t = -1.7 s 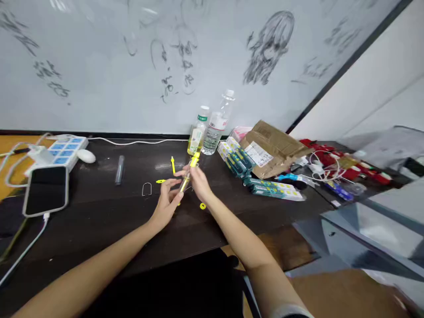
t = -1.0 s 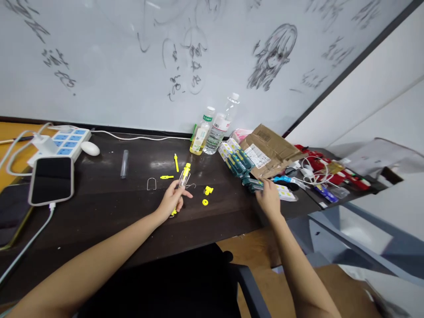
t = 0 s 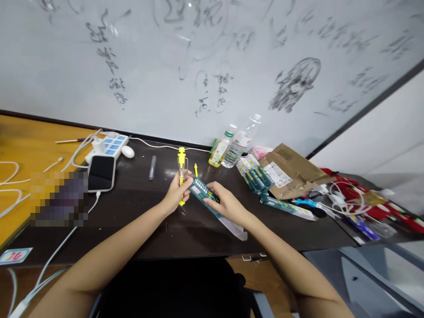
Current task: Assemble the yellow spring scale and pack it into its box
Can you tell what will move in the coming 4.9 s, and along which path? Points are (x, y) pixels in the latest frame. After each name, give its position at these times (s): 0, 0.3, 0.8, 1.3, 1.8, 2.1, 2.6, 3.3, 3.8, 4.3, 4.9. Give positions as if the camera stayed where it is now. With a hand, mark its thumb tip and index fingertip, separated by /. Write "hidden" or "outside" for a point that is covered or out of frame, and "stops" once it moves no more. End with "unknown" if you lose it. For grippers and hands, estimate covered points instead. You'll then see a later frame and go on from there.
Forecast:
yellow spring scale: (182, 173) (172, 173) (182, 181) (177, 168) (180, 168) (188, 174) (192, 178) (187, 176) (182, 178) (192, 185) (192, 181)
long white and green box: (215, 207) (201, 205) (227, 179) (213, 195) (212, 203) (217, 207) (221, 215) (215, 210) (214, 213) (221, 215) (233, 211)
left hand: (195, 179)/(191, 175) (181, 171)/(181, 176) (190, 181)/(187, 185) (183, 172)/(182, 170) (187, 176)/(185, 170) (195, 185)/(190, 179) (196, 190)/(193, 179) (195, 187)/(191, 181) (193, 181)/(190, 182) (197, 190)/(197, 188) (188, 184)/(187, 183)
right hand: (204, 201)/(204, 192) (190, 186)/(188, 178) (214, 178)/(212, 178) (200, 187)/(196, 183) (197, 191)/(194, 172) (195, 197)/(192, 177) (196, 192)/(195, 183) (202, 182)/(210, 178) (198, 188)/(205, 183) (200, 187)/(202, 182) (212, 184)/(213, 180)

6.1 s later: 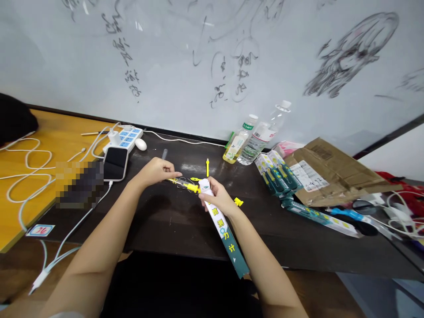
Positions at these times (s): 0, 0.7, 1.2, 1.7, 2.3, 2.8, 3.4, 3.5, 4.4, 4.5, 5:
yellow spring scale: (184, 184) (190, 181) (193, 183) (199, 185) (210, 182) (212, 179) (209, 177) (209, 177) (203, 179) (201, 180) (193, 179)
long white and green box: (223, 228) (224, 229) (233, 221) (228, 217) (230, 212) (237, 213) (236, 212) (235, 213) (238, 221) (235, 223) (226, 233)
left hand: (181, 175)/(171, 179) (184, 173)/(177, 177) (190, 185)/(190, 189) (198, 184)/(200, 191) (204, 189)/(204, 197) (202, 186)/(201, 192) (201, 186)/(200, 181) (200, 186)/(199, 180) (190, 173)/(187, 176) (188, 170)/(185, 175) (195, 163)/(189, 169)
right hand: (198, 196)/(204, 189) (205, 186)/(207, 185) (214, 183)/(216, 180) (220, 176)/(220, 174) (229, 171)/(227, 166) (232, 170)/(229, 171) (231, 170)/(232, 172) (230, 170)/(232, 172) (229, 176)/(231, 179) (225, 179)/(227, 181) (205, 194)/(206, 189)

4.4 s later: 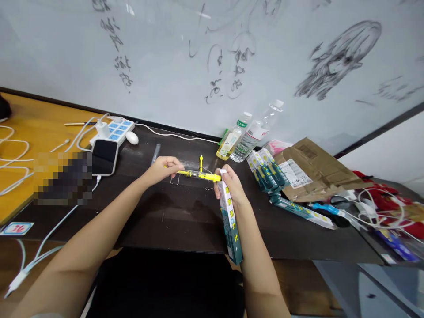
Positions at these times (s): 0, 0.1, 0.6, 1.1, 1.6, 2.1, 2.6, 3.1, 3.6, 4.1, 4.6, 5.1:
yellow spring scale: (197, 175) (196, 176) (187, 175) (187, 176) (190, 175) (193, 180) (213, 169) hidden hidden hidden hidden hidden
long white and green box: (230, 216) (228, 218) (219, 228) (220, 228) (220, 228) (221, 229) (223, 220) (219, 226) (216, 227) (219, 183) (218, 180) (211, 174)
left hand: (184, 169)/(181, 172) (182, 166)/(179, 171) (190, 159)/(183, 165) (189, 159)/(178, 165) (191, 159)/(180, 164) (198, 165)/(188, 172) (204, 165)/(208, 161) (199, 173)/(200, 176) (198, 174)/(194, 167) (218, 147)/(221, 140) (216, 155)/(221, 156) (213, 159)/(211, 146)
right hand: (223, 172)/(225, 176) (219, 175)/(221, 177) (199, 190)/(200, 185) (199, 187)/(200, 185) (201, 184)/(201, 179) (204, 188)/(194, 181) (217, 174)/(208, 170) (208, 178)/(199, 180) (207, 180)/(198, 169) (221, 149)/(221, 132) (215, 170)/(228, 156) (212, 163)/(218, 153)

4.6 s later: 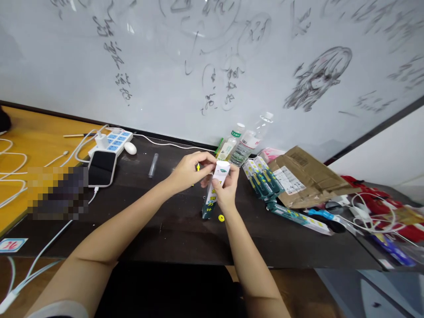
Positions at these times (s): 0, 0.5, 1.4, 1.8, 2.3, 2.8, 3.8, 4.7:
long white and green box: (215, 189) (211, 184) (214, 191) (213, 191) (213, 191) (214, 191) (177, 173) (261, 172)
left hand: (213, 166)/(217, 167) (210, 170)/(207, 157) (214, 160)/(214, 158) (211, 159)/(209, 162) (213, 159)/(208, 164) (210, 163)/(212, 161) (163, 156)/(157, 154) (198, 196)/(206, 186)
right hand: (211, 180)/(224, 166) (209, 172)/(215, 163) (210, 175)/(220, 163) (205, 177)/(214, 168) (202, 178)/(212, 168) (199, 179)/(209, 170) (186, 192)/(187, 177) (269, 181)/(277, 180)

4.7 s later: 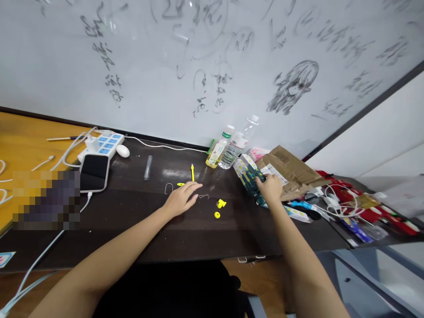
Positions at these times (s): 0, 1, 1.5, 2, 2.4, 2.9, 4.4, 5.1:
yellow plastic rod: (193, 172) (193, 172) (193, 172) (193, 172) (191, 169) (190, 193) (185, 190) (188, 190)
yellow round nut: (217, 215) (217, 215) (217, 215) (217, 215) (217, 215) hidden (195, 193) (194, 190)
yellow plastic end cap: (221, 203) (221, 203) (221, 203) (221, 203) (221, 203) (221, 203) (198, 187) (198, 186)
left hand: (196, 195)/(202, 186) (195, 200)/(198, 200) (193, 196)/(196, 196) (175, 183)/(180, 183) (177, 185)/(185, 182) (186, 193)/(186, 190) stops

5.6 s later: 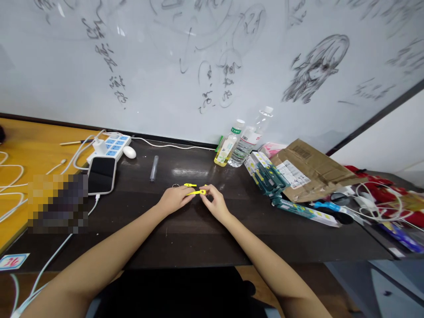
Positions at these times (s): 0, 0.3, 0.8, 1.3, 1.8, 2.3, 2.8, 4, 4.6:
yellow plastic rod: (195, 193) (195, 194) (193, 195) (192, 194) (192, 193) (192, 190) (188, 183) (196, 196) (194, 199)
yellow round nut: (203, 192) (201, 194) (198, 194) (209, 197) (221, 199) stops
small metal hook: (209, 195) (209, 195) (209, 195) (209, 195) (209, 195) (208, 187) (207, 179) (202, 198) (197, 204)
left hand: (193, 195)/(195, 192) (193, 197)/(194, 196) (193, 199)/(195, 197) (194, 199)/(194, 193) (187, 196)/(190, 194) (192, 192)/(192, 191) (186, 187)/(188, 183) (193, 196)/(193, 200) (192, 200)/(192, 205)
right hand: (202, 194)/(200, 190) (201, 197)/(198, 195) (200, 198)/(199, 195) (215, 192)/(212, 190) (223, 187)/(219, 187) (203, 189)/(204, 191) (203, 185)/(203, 184) (201, 196)/(200, 200) (197, 199)/(201, 203)

